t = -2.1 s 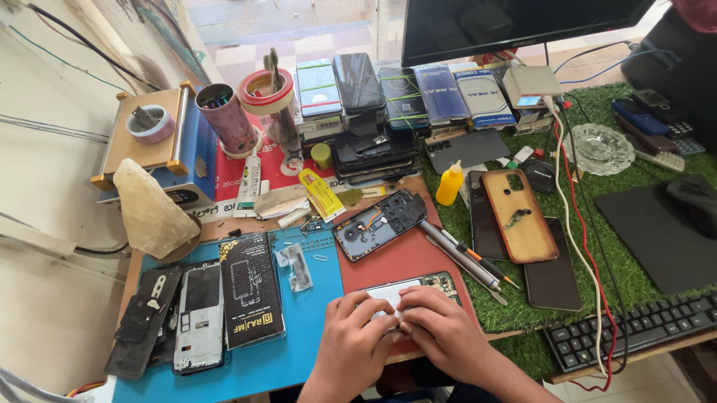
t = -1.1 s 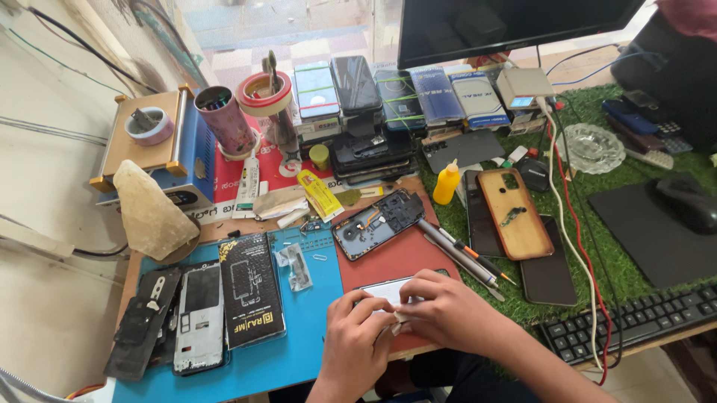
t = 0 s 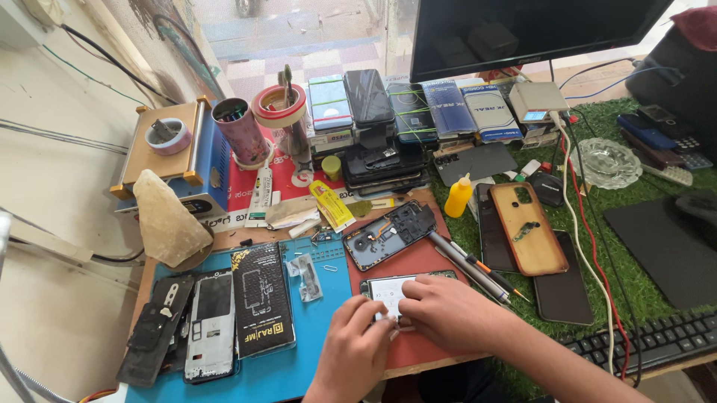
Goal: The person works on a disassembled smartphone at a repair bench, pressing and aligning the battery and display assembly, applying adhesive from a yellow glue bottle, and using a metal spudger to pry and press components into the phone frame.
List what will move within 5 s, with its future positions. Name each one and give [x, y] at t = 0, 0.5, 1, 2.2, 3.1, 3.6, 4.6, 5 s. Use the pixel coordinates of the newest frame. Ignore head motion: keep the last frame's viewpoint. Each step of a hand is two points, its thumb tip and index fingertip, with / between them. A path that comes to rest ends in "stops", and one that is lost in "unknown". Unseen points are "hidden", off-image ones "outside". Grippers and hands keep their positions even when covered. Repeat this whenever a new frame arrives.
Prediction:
left hand: [392, 336]/[392, 321] [398, 335]/[392, 325] [397, 326]/[398, 324] [401, 327]/[398, 326] [397, 330]/[382, 277] [397, 332]/[380, 290] [396, 329]/[380, 290] [396, 331]/[382, 276]
right hand: [406, 331]/[416, 319] [407, 326]/[414, 320] [410, 326]/[418, 320] [437, 332]/[435, 310] [411, 323]/[408, 316] [411, 327]/[406, 321] [404, 337]/[417, 306] [416, 329]/[420, 319]

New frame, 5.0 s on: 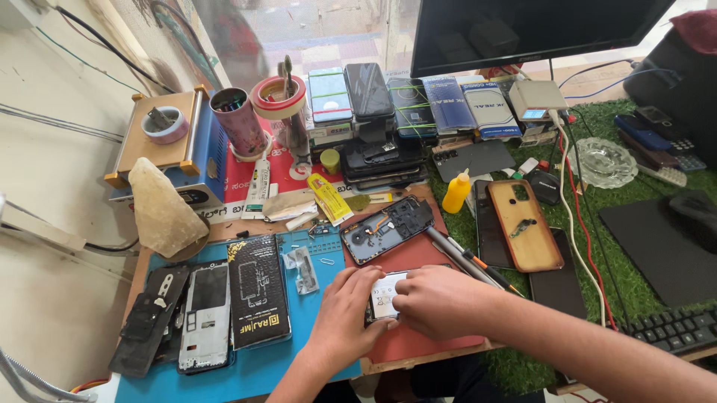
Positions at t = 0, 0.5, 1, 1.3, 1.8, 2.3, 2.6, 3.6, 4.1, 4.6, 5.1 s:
left hand: [391, 326]/[379, 271] [392, 327]/[385, 275] [406, 328]/[395, 286] [402, 319]/[398, 312] [401, 311]/[393, 299] [403, 325]/[400, 304] [402, 326]/[387, 279] [401, 327]/[392, 294] [398, 322]/[395, 309] [400, 324]/[397, 315] [400, 326]/[398, 316]
right hand: [411, 324]/[416, 314] [426, 320]/[428, 311] [428, 326]/[420, 304] [427, 324]/[420, 311] [431, 338]/[422, 316] [422, 309]/[419, 287] [406, 326]/[416, 305] [411, 324]/[407, 304] [417, 324]/[419, 305] [418, 316]/[412, 303] [415, 323]/[412, 313]

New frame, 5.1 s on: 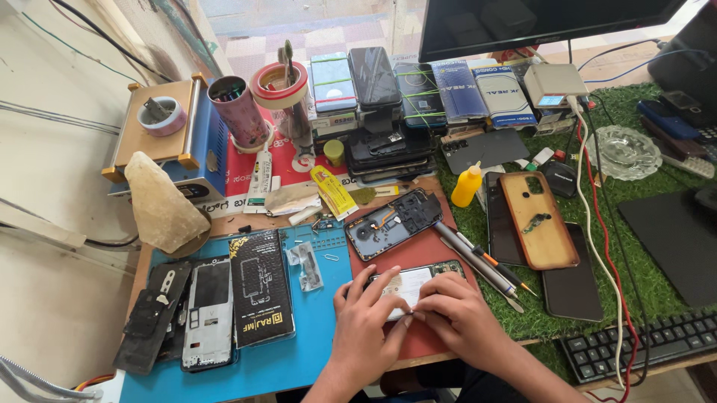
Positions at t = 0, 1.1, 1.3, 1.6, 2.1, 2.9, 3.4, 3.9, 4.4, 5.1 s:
yellow squeeze bottle: [466, 186] [466, 186] [466, 186] [466, 186] [466, 186] [466, 186] [466, 186] [467, 186] [482, 282] [468, 382]
left hand: [406, 321]/[404, 311] [402, 320]/[390, 285] [401, 321]/[388, 283] [403, 323]/[386, 290] [405, 322]/[392, 300] [418, 355]/[394, 321] [396, 329]/[397, 324] [405, 324]/[395, 328] [397, 325]/[386, 281] [396, 331]/[378, 295]
right hand: [422, 317]/[419, 308] [419, 320]/[413, 310] [414, 318]/[414, 311] [413, 320]/[410, 313] [415, 317]/[413, 311] [414, 319]/[410, 309] [434, 303]/[436, 296] [458, 191]/[478, 173] [493, 276]/[473, 248] [457, 390]/[469, 360]

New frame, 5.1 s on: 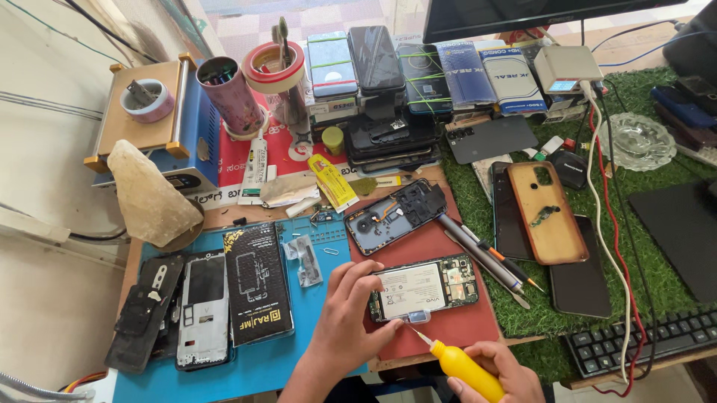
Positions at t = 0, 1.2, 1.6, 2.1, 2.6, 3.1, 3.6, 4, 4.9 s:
yellow squeeze bottle: [467, 372] [478, 350] [479, 350] [482, 348] [483, 345] [524, 352] [533, 352] [525, 355] [518, 355]
left hand: [396, 324]/[379, 288] [397, 326]/[383, 291] [398, 327]/[383, 299] [399, 327]/[386, 306] [398, 328]/[386, 310] [397, 328]/[385, 309] [401, 331]/[394, 302] [431, 317]/[429, 302] [426, 325]/[428, 315]
right hand: [456, 380]/[468, 350] [474, 361]/[475, 332] [472, 363]/[476, 334] [475, 360]/[479, 330] [477, 359]/[479, 329] [517, 362]/[517, 334] [533, 358]/[528, 334] [525, 368]/[524, 341] [515, 367]/[515, 337]

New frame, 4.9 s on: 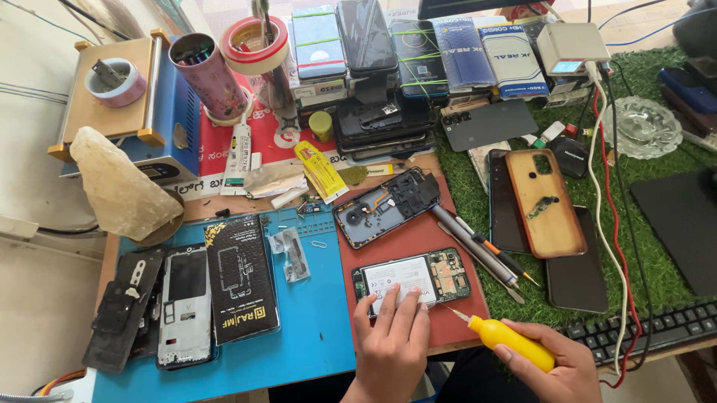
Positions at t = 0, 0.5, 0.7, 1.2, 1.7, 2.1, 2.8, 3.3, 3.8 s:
yellow squeeze bottle: [511, 344] [512, 344] [513, 345] [528, 313] [461, 151] [433, 148] stops
thin metal spudger: [481, 263] [481, 263] [481, 263] [481, 263] [481, 263] [481, 263] [473, 253] [468, 247] [500, 252]
left hand: [419, 316]/[420, 306] [421, 319]/[422, 307] [422, 320]/[423, 309] [421, 315]/[423, 305] [419, 315]/[420, 304] [419, 314]/[420, 304] [418, 311]/[417, 301] [436, 329]/[416, 301] [433, 329]/[417, 301]
right hand: [507, 356]/[508, 325] [508, 357]/[509, 326] [508, 356]/[509, 327] [533, 323]/[537, 290] [456, 159]/[471, 134] [430, 159]/[440, 134] [454, 251]/[461, 247] [461, 243]/[472, 238] [515, 238]/[497, 224]

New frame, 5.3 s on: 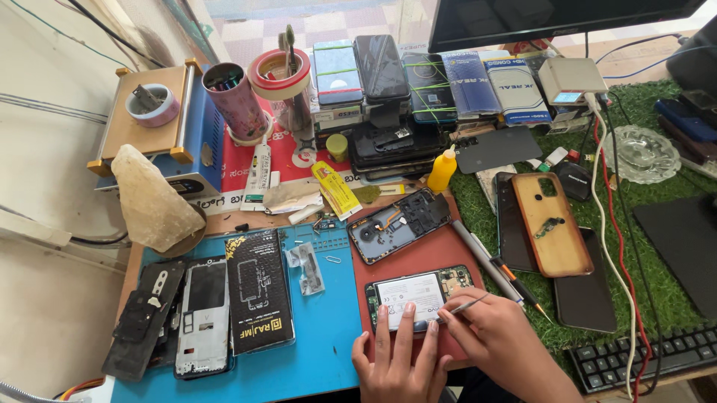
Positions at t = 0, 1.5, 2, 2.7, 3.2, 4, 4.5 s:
thin metal spudger: [459, 309] [486, 286] [500, 328] [526, 323] [512, 312] [501, 294] [501, 276]
right hand: [450, 320]/[446, 313] [464, 304]/[463, 303] [471, 332]/[467, 321] [489, 316]/[482, 313] [473, 311]/[472, 307] [466, 293]/[464, 291] [469, 279]/[476, 277]

